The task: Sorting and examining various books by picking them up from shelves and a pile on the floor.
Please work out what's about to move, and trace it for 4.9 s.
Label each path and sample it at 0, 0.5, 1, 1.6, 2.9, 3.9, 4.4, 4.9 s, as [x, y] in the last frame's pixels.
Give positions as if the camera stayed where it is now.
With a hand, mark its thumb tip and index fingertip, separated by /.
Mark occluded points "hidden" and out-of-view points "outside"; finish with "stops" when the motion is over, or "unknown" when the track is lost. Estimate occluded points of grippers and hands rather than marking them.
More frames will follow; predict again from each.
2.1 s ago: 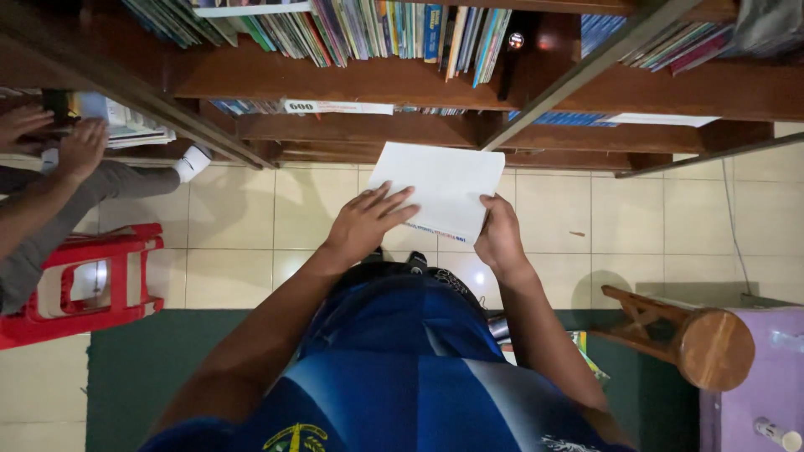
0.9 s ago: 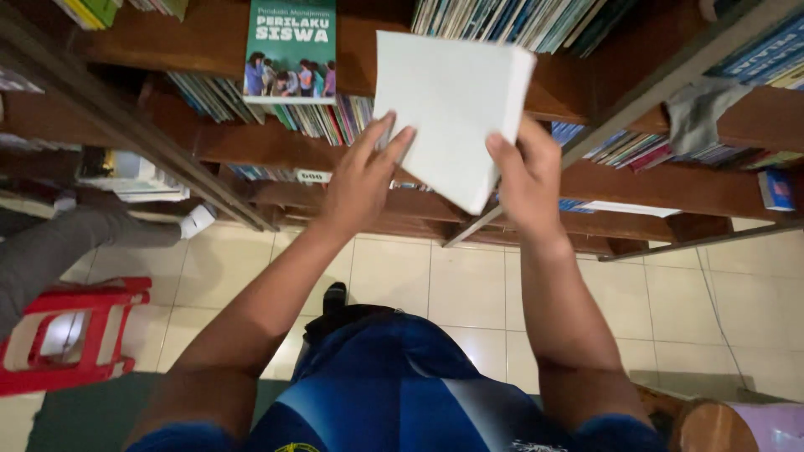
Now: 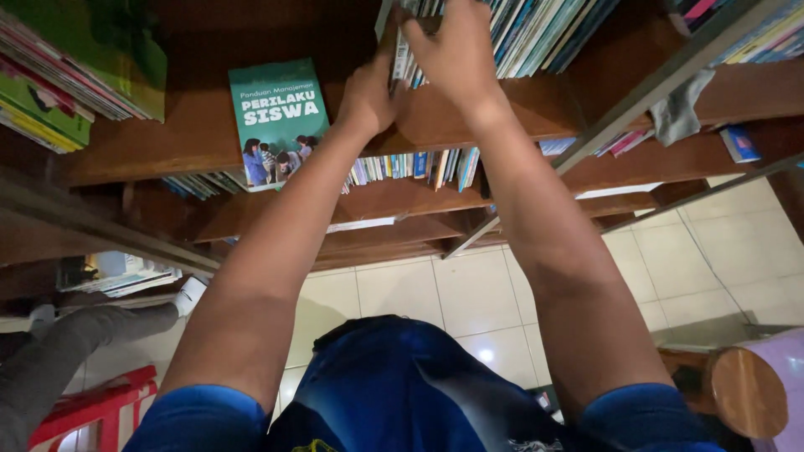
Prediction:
white paperback book: [402, 48] [333, 33] [114, 65] [113, 69] [145, 104] hidden hidden hidden
left hand: [398, 87]/[387, 56] [335, 101]/[330, 40] [165, 82]/[105, 44] [149, 94]/[132, 119] [186, 203]/[147, 178] [429, 374]/[459, 360] outside outside
right hand: [413, 20]/outside outside [100, 52]/[82, 15] [199, 162]/[149, 115] [378, 241]/[365, 218] outside outside outside

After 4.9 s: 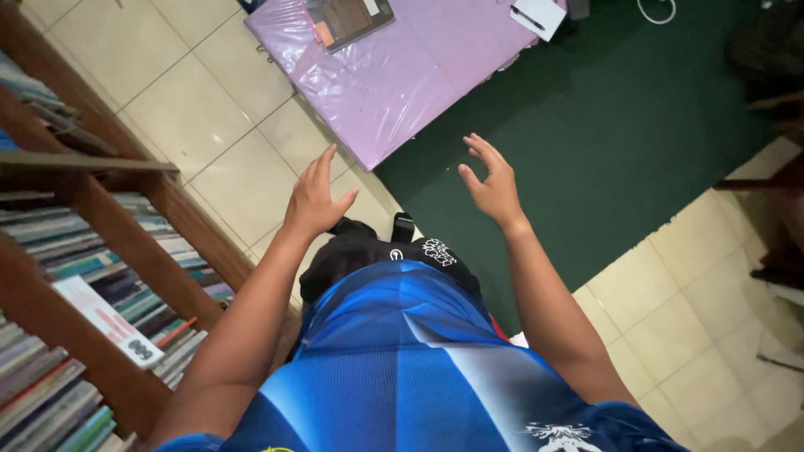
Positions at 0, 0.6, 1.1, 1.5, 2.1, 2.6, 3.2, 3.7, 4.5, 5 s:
illustrated Misteri Sebuah Danau book: [349, 18] [349, 18] [349, 18] [349, 18] [355, 41] [330, 21] [351, 6] [361, 52] [346, 34] [340, 37]
left hand: [353, 195]/[334, 147] [356, 177]/[336, 137] [315, 81]/[301, 56] [299, 38]/[289, 34] [312, 35]/[306, 22] outside outside outside outside outside
right hand: [463, 169]/[465, 139] [464, 146]/[463, 117] [411, 75]/[412, 55] [381, 54]/[386, 43] [386, 42]/[389, 30] [380, 28]/[382, 18] [435, 39]/[448, 27] [431, 112]/[434, 96] [428, 97]/[426, 84] [427, 95]/[422, 85]

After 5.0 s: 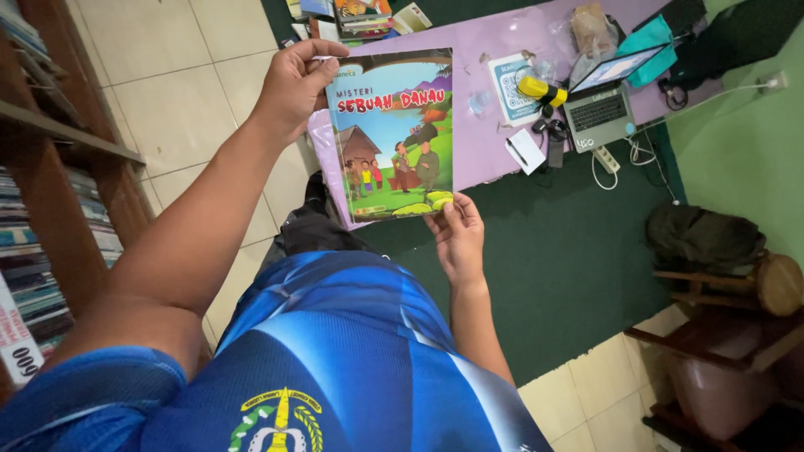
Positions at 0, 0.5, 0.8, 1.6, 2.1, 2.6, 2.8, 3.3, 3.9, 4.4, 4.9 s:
illustrated Misteri Sebuah Danau book: [393, 134] [318, 138] [200, 139] outside outside outside outside outside outside outside outside
left hand: [336, 66]/[346, 55] [223, 94]/[230, 78] [108, 114]/[107, 89] outside outside outside outside outside outside outside outside
right hand: [451, 206]/[448, 195] [398, 184]/[393, 172] [286, 194]/[285, 161] [55, 243]/[28, 228] outside outside outside outside outside outside outside

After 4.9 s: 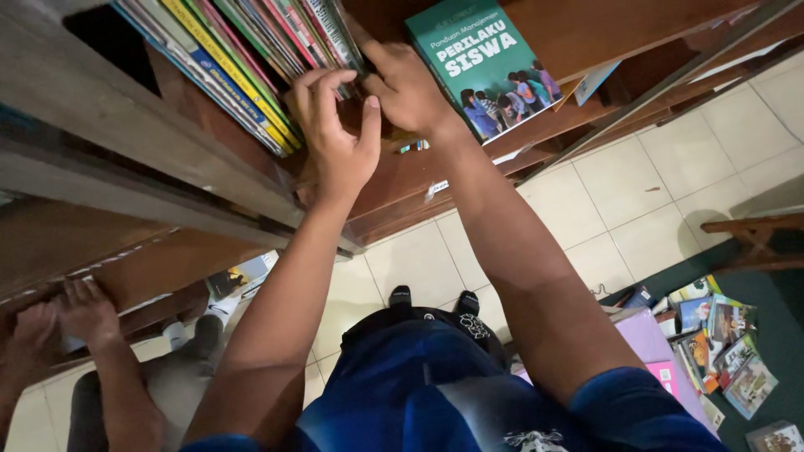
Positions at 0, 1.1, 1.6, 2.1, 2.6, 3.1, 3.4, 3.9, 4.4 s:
pink Eiffel Tower book: [662, 380] [662, 380] [662, 380] [662, 380] [662, 380] [662, 398] [658, 397] [699, 425] outside
left hand: [372, 100]/[355, 75] [565, 252]/[580, 234] [659, 424]/[683, 412] outside [686, 415]/[698, 409] [636, 368]/[652, 352] [644, 372]/[650, 351] [677, 386]/[677, 378] [754, 427]/[755, 429]
right hand: [370, 79]/[345, 28] [555, 314]/[579, 280] outside outside outside [643, 427]/[659, 434] [639, 424]/[656, 442] outside outside

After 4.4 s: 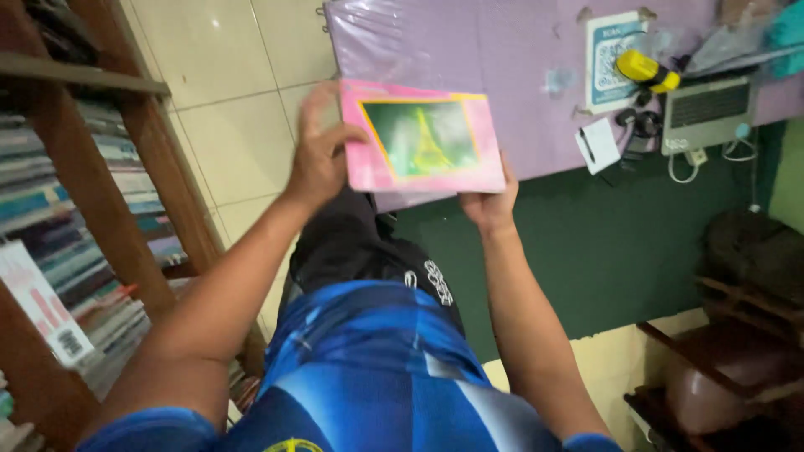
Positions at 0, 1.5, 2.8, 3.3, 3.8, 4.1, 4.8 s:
pink Eiffel Tower book: [422, 138] [157, 290] hidden outside outside outside hidden
left hand: [363, 138]/[364, 139] [159, 379]/[88, 359] outside outside outside [64, 419]/outside [164, 204]/[120, 148]
right hand: [506, 155]/[482, 142] [328, 275]/[226, 259] outside outside outside outside [321, 104]/[303, 41]

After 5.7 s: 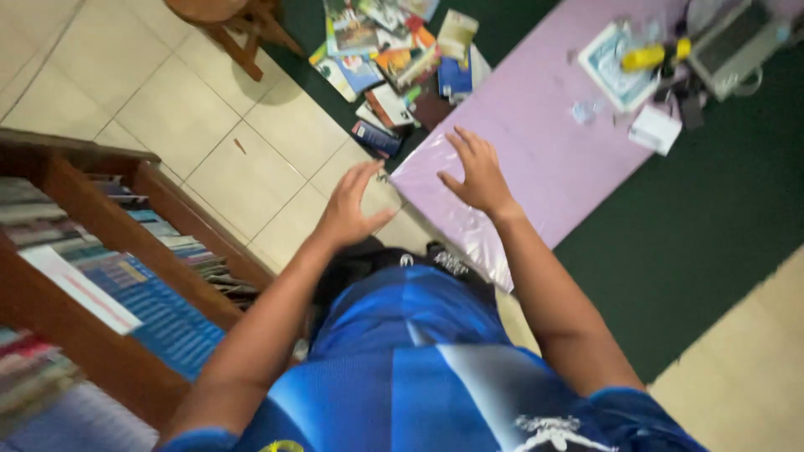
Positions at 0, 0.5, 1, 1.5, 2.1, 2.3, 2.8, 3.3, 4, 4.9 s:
small stack of paperbacks with white and orange back cover: [389, 107] [389, 107] [389, 107] [389, 107] [389, 107] [389, 107] [389, 107] [389, 107] [382, 113] [314, 132]
left hand: [395, 216]/[382, 163] [335, 157]/[340, 100] [260, 236]/[256, 235] [178, 206]/[182, 217] [282, 111]/[288, 90] [298, 109]/[305, 93] [334, 86]/[338, 82] [368, 91]/[370, 85] [362, 106]/[362, 96] [294, 93]/[313, 111]
right hand: [440, 176]/[446, 134] [407, 203]/[420, 175] [343, 285]/[345, 284] [242, 262]/[246, 267] [339, 179]/[338, 171] [338, 165]/[339, 159] [373, 109]/[375, 105] [398, 127]/[417, 135] [392, 139]/[406, 136] [314, 145]/[318, 147]

